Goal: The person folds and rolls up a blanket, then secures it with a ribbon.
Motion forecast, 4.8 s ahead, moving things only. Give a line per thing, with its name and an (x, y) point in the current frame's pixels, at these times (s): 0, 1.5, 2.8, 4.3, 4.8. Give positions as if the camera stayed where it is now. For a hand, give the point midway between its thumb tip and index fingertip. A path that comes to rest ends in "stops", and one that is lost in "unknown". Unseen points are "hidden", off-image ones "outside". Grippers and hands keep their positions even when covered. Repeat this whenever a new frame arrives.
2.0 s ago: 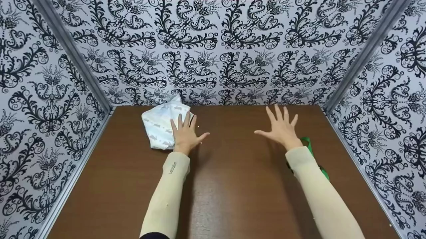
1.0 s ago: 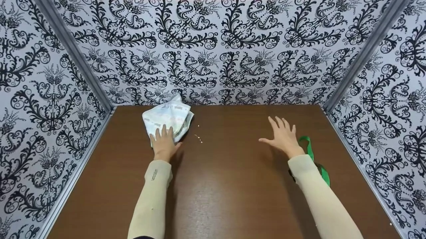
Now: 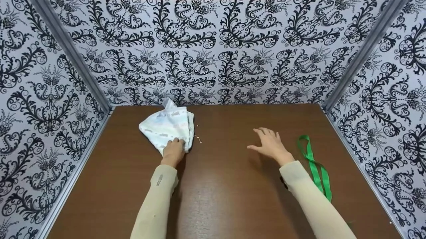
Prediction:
small pastel striped blanket: (169, 127) (200, 146) (202, 149) (224, 158) (221, 151)
left hand: (185, 147) (218, 139) (216, 137) (195, 136) (181, 116)
right hand: (253, 139) (229, 159) (225, 153) (261, 136) (274, 144)

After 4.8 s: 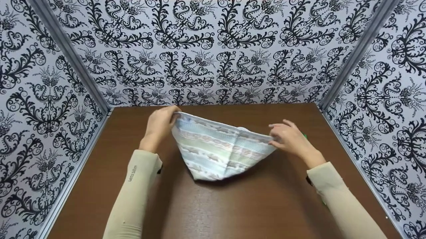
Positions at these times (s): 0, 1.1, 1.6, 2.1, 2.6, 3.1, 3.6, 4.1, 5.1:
small pastel striped blanket: (221, 149) (224, 133) (220, 135) (223, 159) (224, 155) (226, 147) (226, 145) (227, 145) (229, 161)
left hand: (181, 115) (158, 95) (151, 137) (163, 194) (168, 189) (172, 178) (169, 173) (167, 169) (157, 156)
right hand: (273, 142) (291, 116) (295, 148) (282, 197) (284, 191) (283, 181) (286, 176) (292, 170) (307, 163)

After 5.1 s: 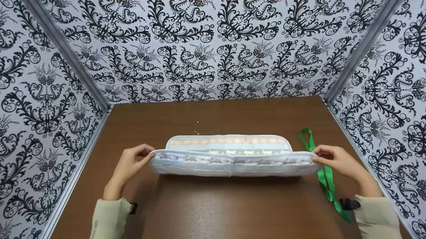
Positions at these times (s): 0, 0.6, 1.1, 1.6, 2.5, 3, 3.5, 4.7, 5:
left hand: (157, 155) (166, 147) (171, 149) (167, 142) (192, 160) (231, 169) (209, 171) (185, 163) (198, 169)
right hand: (313, 160) (295, 146) (288, 149) (288, 145) (271, 154) (239, 170) (260, 171) (276, 167) (275, 167)

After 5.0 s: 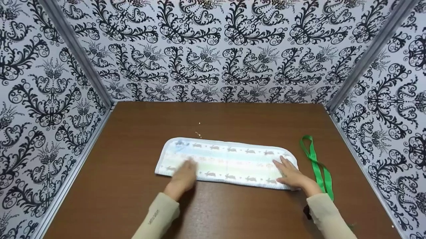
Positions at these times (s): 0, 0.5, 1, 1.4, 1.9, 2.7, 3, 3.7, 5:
small pastel striped blanket: (227, 163) (227, 161) (228, 156) (230, 154) (232, 157) (231, 153) (226, 149) (229, 151) (242, 171)
left hand: (198, 170) (233, 190) (231, 181) (229, 172) (229, 172) (250, 191) (248, 175) (243, 165) (229, 159)

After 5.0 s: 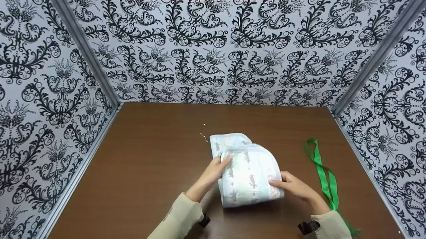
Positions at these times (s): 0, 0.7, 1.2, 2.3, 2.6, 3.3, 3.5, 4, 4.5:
small pastel striped blanket: (246, 173) (245, 170) (240, 166) (236, 163) stops
left hand: (234, 161) (230, 166) (225, 159) (229, 174) (231, 178) (227, 166) (225, 162) (227, 170) (233, 186)
right hand: (270, 185) (266, 169) (261, 173) (254, 175) (251, 181) stops

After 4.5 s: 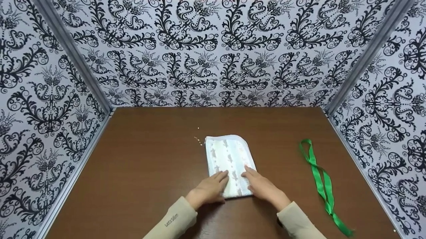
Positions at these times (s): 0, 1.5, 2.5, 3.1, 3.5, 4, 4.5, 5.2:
small pastel striped blanket: (230, 166) (235, 161) (235, 160) stops
left hand: (228, 190) (220, 184) (217, 173) (218, 178) (215, 180) (217, 178) (217, 176) (216, 167)
right hand: (247, 184) (253, 187) (254, 180) (254, 181) (254, 184) (254, 181) (253, 176) (254, 171)

